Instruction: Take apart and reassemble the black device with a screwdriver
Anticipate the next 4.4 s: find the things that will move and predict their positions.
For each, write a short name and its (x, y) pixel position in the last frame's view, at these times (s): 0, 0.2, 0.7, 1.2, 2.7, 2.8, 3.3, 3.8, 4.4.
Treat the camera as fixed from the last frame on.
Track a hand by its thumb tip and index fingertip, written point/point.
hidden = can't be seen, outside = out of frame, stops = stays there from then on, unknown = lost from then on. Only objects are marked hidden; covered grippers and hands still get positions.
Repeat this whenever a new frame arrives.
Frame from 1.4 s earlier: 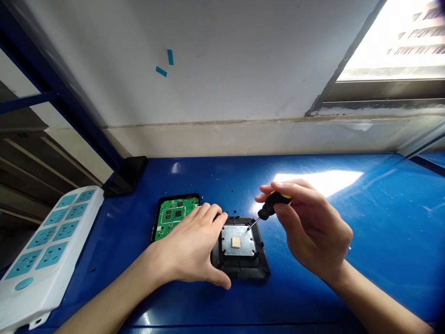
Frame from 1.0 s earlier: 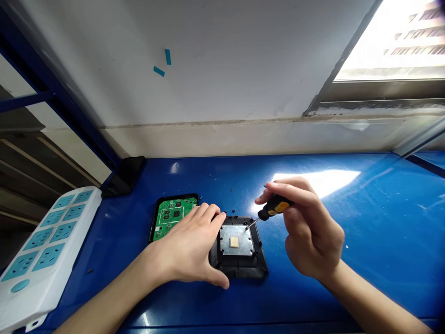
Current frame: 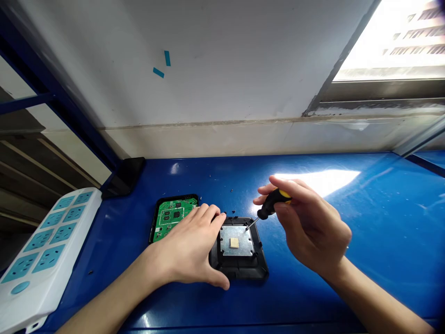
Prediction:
black and yellow screwdriver: (268, 207) (270, 209) (270, 207) (272, 211) (269, 210) (270, 209) (275, 205) (266, 197) (268, 195)
left hand: (233, 288)/(230, 222) (234, 289)/(231, 223) (232, 288)/(230, 221) (232, 290)/(230, 221) (230, 287)/(228, 221) (230, 287)/(228, 222) (231, 289)/(227, 221) (233, 285)/(227, 229) (233, 285)/(226, 232)
right hand: (276, 206)/(274, 181) (264, 209)/(269, 184) (279, 206)/(274, 180) (276, 212)/(270, 188) (267, 204)/(265, 190) (265, 202)/(266, 188) (271, 203)/(290, 175) (265, 200)/(282, 182) (268, 195)/(284, 175)

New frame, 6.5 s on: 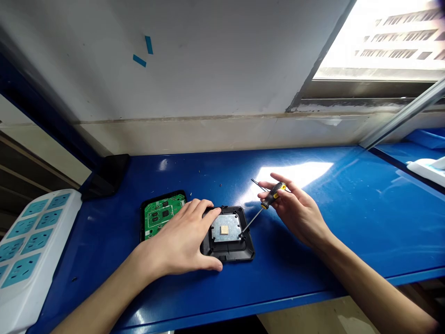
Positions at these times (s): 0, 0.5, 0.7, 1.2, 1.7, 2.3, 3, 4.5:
left hand: (222, 267)/(222, 212) (222, 266)/(222, 212) (222, 267)/(222, 211) (222, 267)/(222, 212) (222, 266)/(224, 214) (221, 268)/(223, 214) (222, 266)/(225, 216) (246, 287)/(242, 242)

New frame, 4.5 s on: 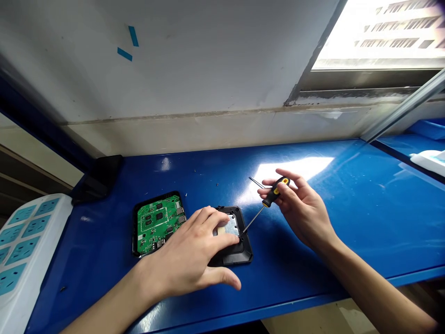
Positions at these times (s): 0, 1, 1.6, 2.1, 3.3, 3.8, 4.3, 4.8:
black and yellow screwdriver: (269, 199) (275, 207) (258, 216) (248, 227) (262, 201) (259, 210) (256, 214) (257, 218)
left hand: (243, 293)/(239, 244) (242, 289)/(239, 243) (225, 276)/(225, 213) (210, 265)/(222, 209) (216, 265)/(222, 208) stops
right hand: (280, 182)/(276, 171) (286, 203)/(290, 183) (256, 226)/(253, 196) (260, 233)/(232, 219) (247, 212)/(268, 178) (244, 218)/(250, 192) (271, 211)/(254, 191) (251, 244)/(255, 204)

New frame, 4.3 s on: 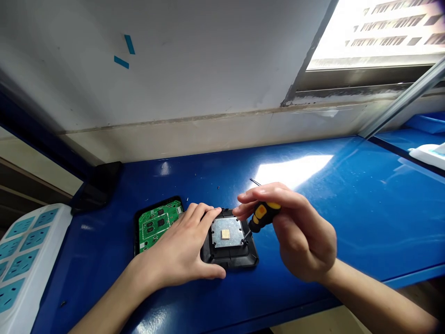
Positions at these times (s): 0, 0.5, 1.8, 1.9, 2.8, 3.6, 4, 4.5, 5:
black and yellow screwdriver: (260, 218) (261, 223) (263, 217) (265, 224) (264, 220) (264, 224) (262, 225) (262, 216) (265, 228)
right hand: (275, 214)/(257, 195) (257, 250)/(259, 208) (257, 222)/(260, 194) (252, 238)/(258, 210) (288, 216)/(260, 197) (292, 219)/(258, 211) (255, 228)/(251, 212) (271, 215)/(260, 184) (289, 249)/(253, 214)

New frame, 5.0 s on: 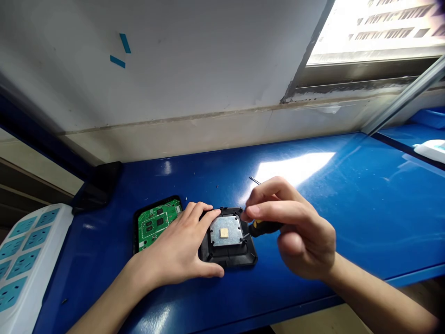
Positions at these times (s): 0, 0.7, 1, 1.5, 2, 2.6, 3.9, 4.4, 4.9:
black and yellow screwdriver: (259, 227) (260, 227) (258, 219) (259, 223) (257, 217) (254, 217) (246, 186) (247, 186) (245, 194)
left hand: (221, 271)/(225, 215) (221, 273)/(223, 218) (221, 272)/(224, 215) (221, 272)/(224, 216) (222, 272)/(222, 215) (220, 272)/(222, 216) (223, 279)/(224, 217) (223, 283)/(214, 229) (224, 280)/(214, 214)
right hand: (282, 248)/(248, 213) (270, 259)/(249, 215) (272, 219)/(259, 190) (284, 224)/(249, 201) (259, 215)/(250, 190) (253, 223)/(239, 196) (243, 190)/(255, 174) (248, 188)/(260, 172) (253, 183)/(256, 168)

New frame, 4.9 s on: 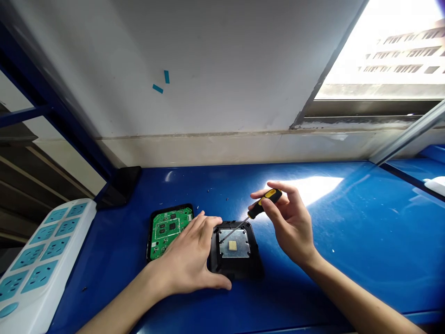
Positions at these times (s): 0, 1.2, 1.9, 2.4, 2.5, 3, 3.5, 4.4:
left hand: (230, 292)/(224, 225) (232, 291)/(218, 247) (229, 291)/(217, 250) (229, 290)/(220, 247) stops
right hand: (265, 200)/(268, 187) (261, 202)/(260, 187) stops

